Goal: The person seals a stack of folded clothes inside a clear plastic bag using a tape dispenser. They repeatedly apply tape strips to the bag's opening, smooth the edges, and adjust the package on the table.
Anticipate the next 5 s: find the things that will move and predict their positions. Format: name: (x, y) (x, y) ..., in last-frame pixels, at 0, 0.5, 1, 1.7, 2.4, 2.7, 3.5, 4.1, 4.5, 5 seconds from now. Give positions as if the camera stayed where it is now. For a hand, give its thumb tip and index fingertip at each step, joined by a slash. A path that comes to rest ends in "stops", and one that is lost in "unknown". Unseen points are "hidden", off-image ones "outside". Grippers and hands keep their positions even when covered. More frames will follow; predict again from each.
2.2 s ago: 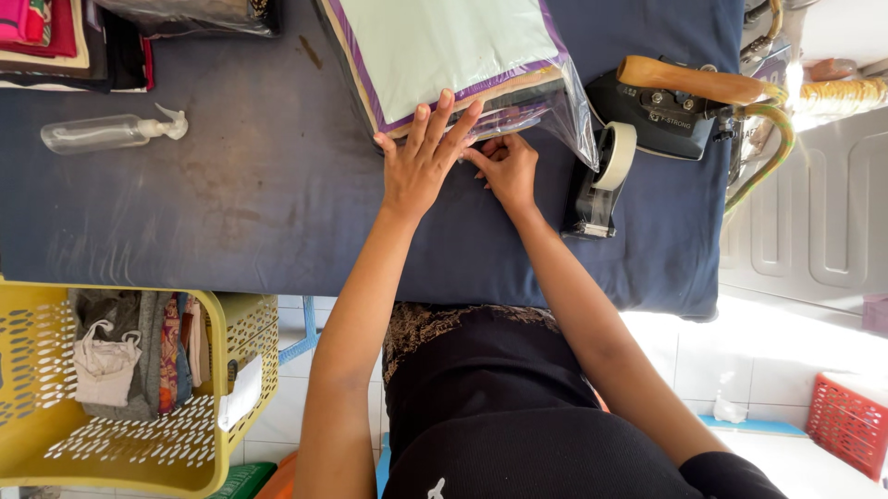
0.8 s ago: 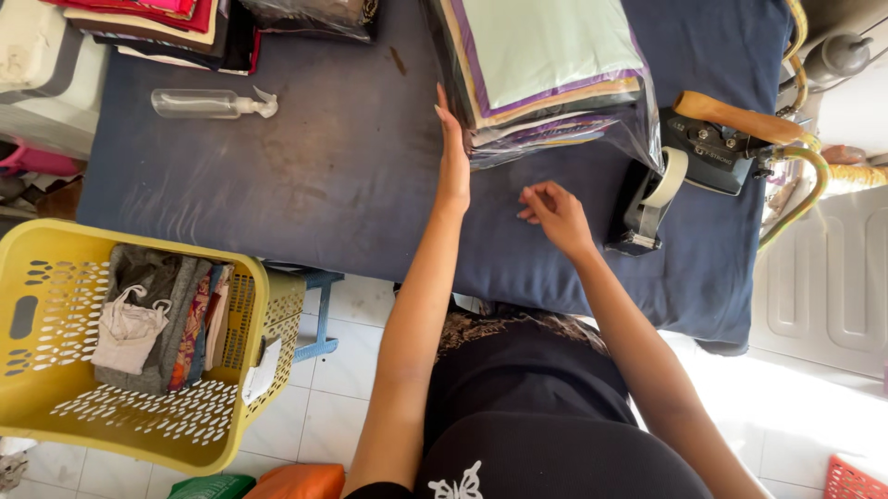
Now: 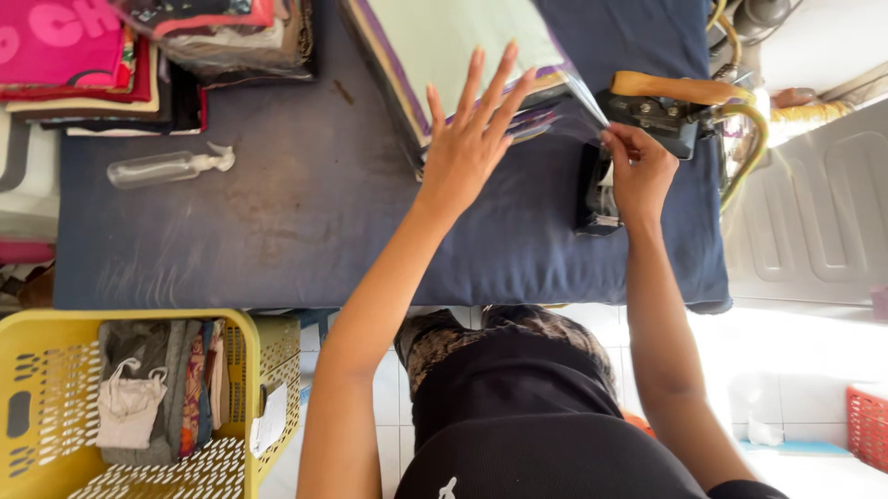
stack of folded clothes in clear plastic bag: (458, 62) (465, 14) (459, 32) (458, 45) (455, 41) (454, 36) (453, 45) stops
left hand: (509, 138)/(523, 67) (369, 35)/outside (376, 14)/(406, 29) (377, 11)/(401, 20) outside (370, 54)/(400, 61) (384, 55)/(408, 63) (387, 55)/(406, 64) (386, 55)/(405, 66) (386, 52)/(407, 59)
right hand: (602, 137)/(619, 119) (633, 42)/(635, 22) outside outside/(518, 17) outside/(526, 7) (551, 10)/(539, 22) (538, 25)/(541, 45) stops

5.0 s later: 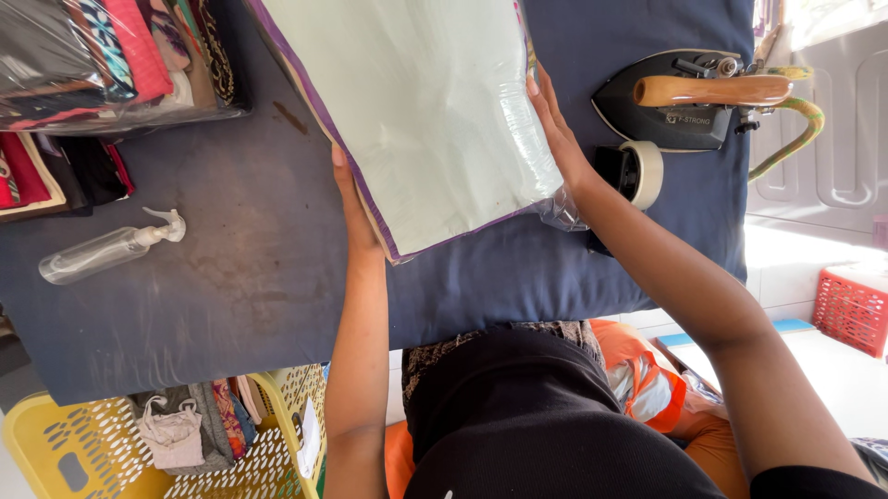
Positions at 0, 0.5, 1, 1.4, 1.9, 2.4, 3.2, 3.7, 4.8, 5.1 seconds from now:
stack of folded clothes in clear plastic bag: (413, 97) (415, 99) (411, 102) (420, 95) (428, 97) (426, 99) (420, 96) (414, 96) (435, 149) (434, 160)
left hand: (333, 152)/(359, 114) (333, 153)/(362, 119) (330, 155)/(358, 119) (272, 166)/(277, 116) (329, 127)/(327, 83) (324, 129)/(328, 86) (321, 123)/(325, 86) (259, 174)/(231, 129) (504, 265)/(539, 264) (507, 266)/(565, 216)
right hand: (532, 80)/(532, 59) (532, 81)/(534, 59) (534, 84)/(536, 62) (601, 26)/(564, 7) (532, 28)/(516, 3) (519, 27)/(512, 5) (523, 22)/outside (643, 36)/outside (625, 285)/(633, 271) (597, 296)/(603, 281)

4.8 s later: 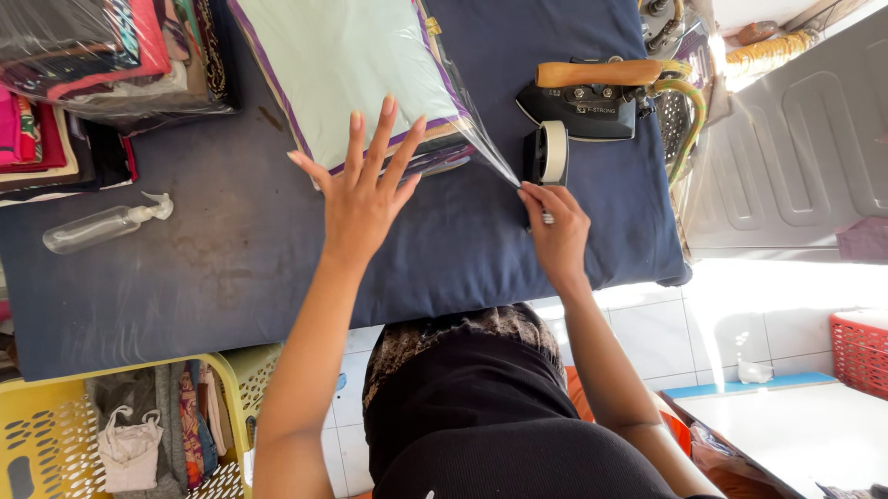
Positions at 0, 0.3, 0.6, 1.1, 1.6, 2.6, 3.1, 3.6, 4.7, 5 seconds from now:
stack of folded clothes in clear plastic bag: (354, 72) (349, 70) (334, 57) (327, 65) (335, 87) (329, 59) stops
strip of clear tape: hidden hidden hidden hidden hidden hidden hidden (548, 216) (525, 251) (506, 199)
left hand: (417, 174)/(420, 127) (412, 160)/(427, 76) (412, 157)/(428, 79) (395, 161)/(412, 93) (411, 143)/(422, 78) (350, 133)/(367, 115) (537, 228)/(535, 197) (533, 220)/(534, 196) (515, 233)/(508, 218) (486, 200)/(477, 193)
right hand: (521, 191)/(525, 178) (503, 207)/(503, 189) (465, 219)/(466, 199) (391, 209)/(394, 190) (376, 188)/(380, 177) (406, 211)/(433, 188) (545, 193)/(552, 197) (549, 221)/(552, 234) (530, 268)/(532, 262) (530, 207)/(536, 203)

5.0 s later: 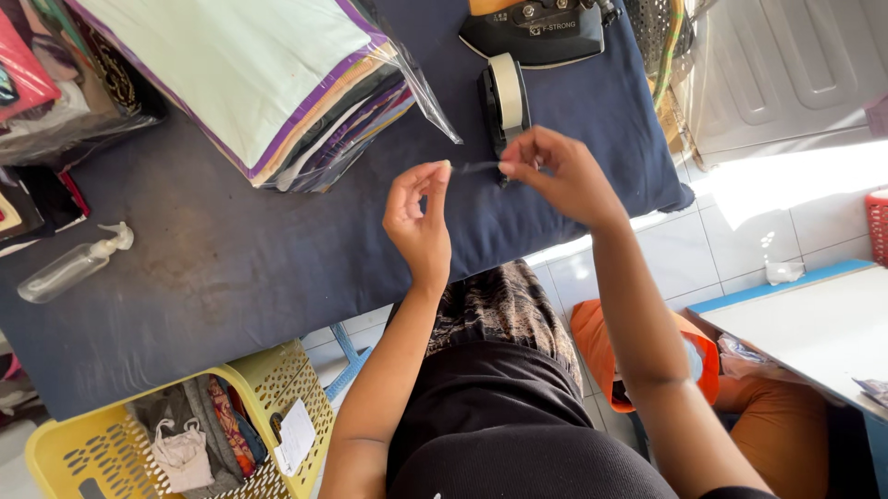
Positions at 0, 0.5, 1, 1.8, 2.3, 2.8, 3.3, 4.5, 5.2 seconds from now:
stack of folded clothes in clear plastic bag: (243, 67) (243, 67) (243, 67) (243, 67) (243, 67) (243, 67) (236, 62) (221, 47) (215, 47)
strip of clear tape: (475, 168) (471, 139) (470, 131) (454, 147) (450, 145) (418, 152) (430, 149) (413, 155) (367, 153)
left hand: (450, 174)/(439, 169) (450, 150)/(441, 155) (458, 137)/(450, 153) (438, 151)/(430, 158) (432, 159)/(427, 157) (405, 171)/(405, 151) (389, 200)/(359, 149) (342, 133)/(309, 31) (335, 133)/(299, 42)
right hand: (503, 169)/(511, 163) (492, 130)/(502, 130) (485, 120)/(497, 114) (463, 167)/(470, 131) (453, 158)/(453, 145) (415, 168)/(434, 142) (430, 159)/(437, 154) (402, 164)/(407, 163) (348, 160)/(352, 160)

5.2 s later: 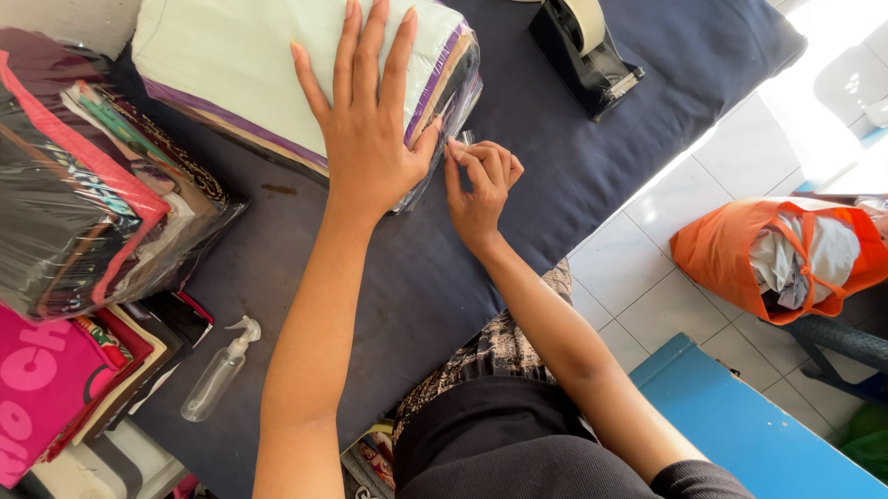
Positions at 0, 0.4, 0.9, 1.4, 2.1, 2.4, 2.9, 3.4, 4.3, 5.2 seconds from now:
stack of folded clothes in clear plastic bag: (305, 76) (308, 75) (305, 74) (307, 74) (308, 74) (308, 75) (311, 76) (313, 71) (326, 77) (375, 107)
left hand: (440, 120)/(407, 23) (435, 126)/(410, 31) (432, 128)/(407, 36) (435, 128)/(411, 34) (438, 130)/(412, 38) (441, 131)/(412, 36) (446, 133)/(419, 37) (454, 136)/(428, 33) (415, 93)/(392, 16) (631, 115)/(615, 88)
right hand: (444, 151)/(452, 149) (441, 156)/(448, 150) (440, 157)/(443, 148) (442, 169)/(440, 149) (443, 204)/(433, 150) (432, 201)/(426, 153) (433, 190)/(470, 141) (440, 190)/(458, 144) (467, 150)/(458, 124) (629, 74)/(636, 74)

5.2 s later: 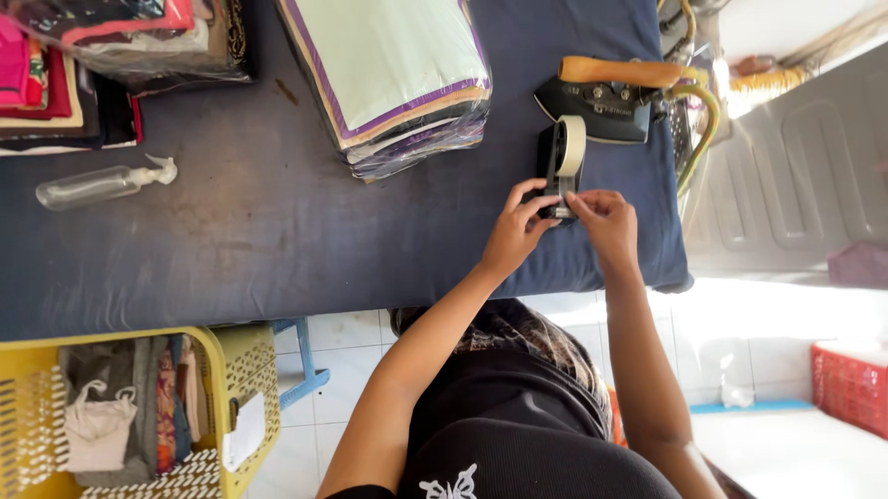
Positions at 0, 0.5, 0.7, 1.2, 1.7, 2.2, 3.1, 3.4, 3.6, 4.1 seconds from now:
stack of folded clothes in clear plastic bag: (388, 69) (388, 69) (388, 69) (388, 69) (388, 69) (388, 69) (388, 69) (388, 69) (388, 69) (392, 89)
strip of clear tape: hidden (563, 203) (569, 240) (568, 249) (563, 246) (549, 256) (406, 187) (396, 178) (399, 175) (397, 168)
left hand: (557, 222)/(557, 198) (547, 223)/(547, 197) (550, 221)/(551, 196) (572, 224)/(557, 196) (567, 225)/(555, 198) (544, 230)/(527, 199) (387, 191)/(378, 183) (381, 183)/(377, 182) (382, 182)/(376, 182) (377, 176)/(296, 193)
right hand: (571, 197)/(577, 202) (570, 206)/(577, 220) (569, 253)/(574, 263) (569, 264)/(572, 274) (564, 263)/(567, 273) (553, 264)/(555, 269) (428, 189)/(437, 176) (417, 176)/(431, 171) (421, 171)/(434, 166) (426, 163)/(485, 116)

